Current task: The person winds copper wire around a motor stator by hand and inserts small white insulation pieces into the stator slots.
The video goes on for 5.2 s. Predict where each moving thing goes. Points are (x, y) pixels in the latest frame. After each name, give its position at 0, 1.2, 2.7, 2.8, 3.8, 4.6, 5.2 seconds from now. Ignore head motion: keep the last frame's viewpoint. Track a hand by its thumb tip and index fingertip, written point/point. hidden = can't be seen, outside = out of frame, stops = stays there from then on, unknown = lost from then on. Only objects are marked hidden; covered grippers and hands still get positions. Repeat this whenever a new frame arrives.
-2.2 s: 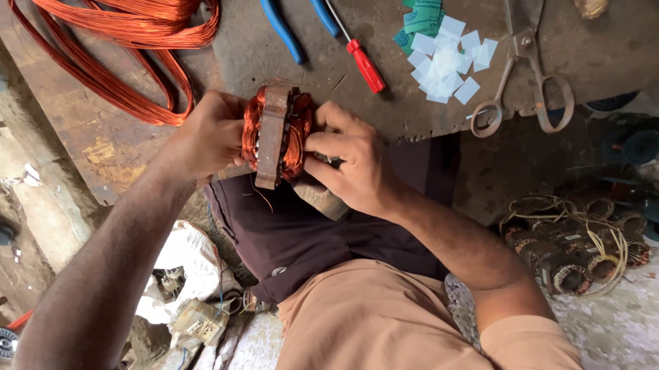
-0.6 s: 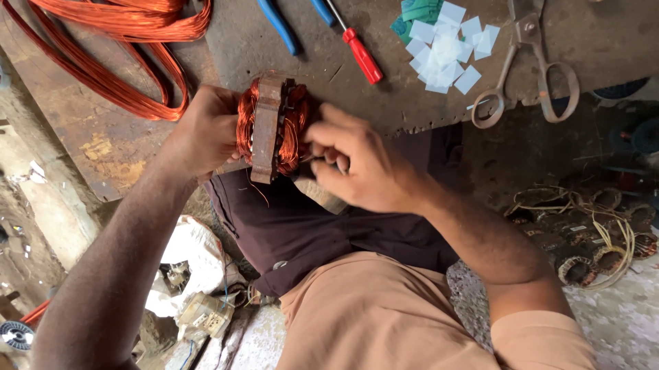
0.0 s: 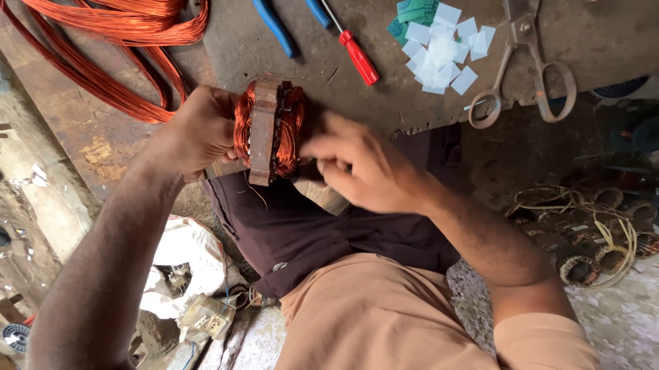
left hand: (237, 140)/(257, 133) (251, 134)/(260, 117) (254, 122)/(255, 110) (254, 114)/(252, 106) (257, 109)/(261, 95) (240, 117)/(257, 81) (254, 115)/(256, 103)
right hand: (325, 163)/(311, 152) (296, 144)/(312, 140) (294, 138)/(303, 129) (300, 148)/(305, 143) (299, 154)/(294, 141) stops

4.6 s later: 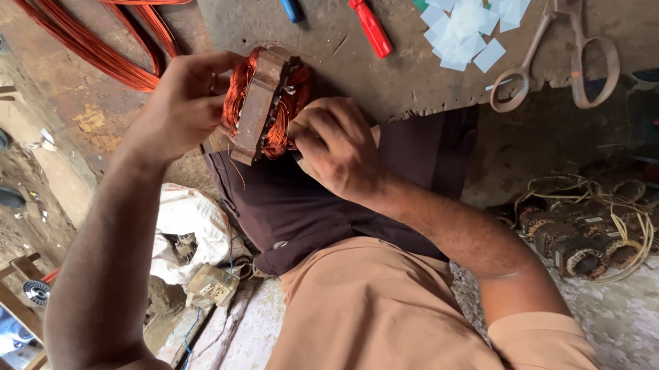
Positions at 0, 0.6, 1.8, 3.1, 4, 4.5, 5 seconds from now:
left hand: (240, 100)/(259, 59) (255, 97)/(257, 85) (241, 97)/(239, 117) (226, 106)/(250, 71) (252, 101)/(261, 78) (253, 97)/(260, 81) (255, 92)/(262, 77)
right hand: (301, 145)/(296, 131) (298, 143)/(294, 131) (318, 128)/(311, 120) (289, 124)/(297, 117) (300, 141)/(294, 133) stops

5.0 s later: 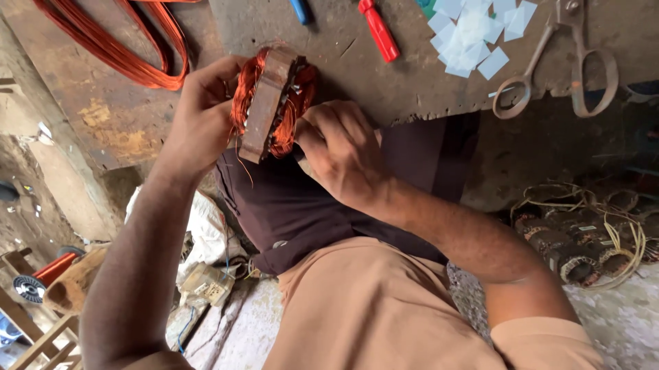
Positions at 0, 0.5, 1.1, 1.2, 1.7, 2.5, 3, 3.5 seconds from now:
small white insulation piece: hidden hidden hidden hidden hidden (391, 70) (349, 185) (351, 194)
left hand: (265, 90)/(272, 76) (265, 89)/(270, 84) (270, 93)/(271, 69) (272, 93)/(271, 68) (272, 94)/(269, 67) (184, 125)/(189, 131) (349, 197)/(344, 178) (345, 200)/(345, 189)
right hand: (304, 143)/(303, 129) (305, 134)/(303, 126) (304, 138)/(304, 124) (302, 135)/(299, 124) (296, 132)/(298, 121) (376, 121)/(396, 70) (361, 190)/(367, 178) (357, 198)/(362, 189)

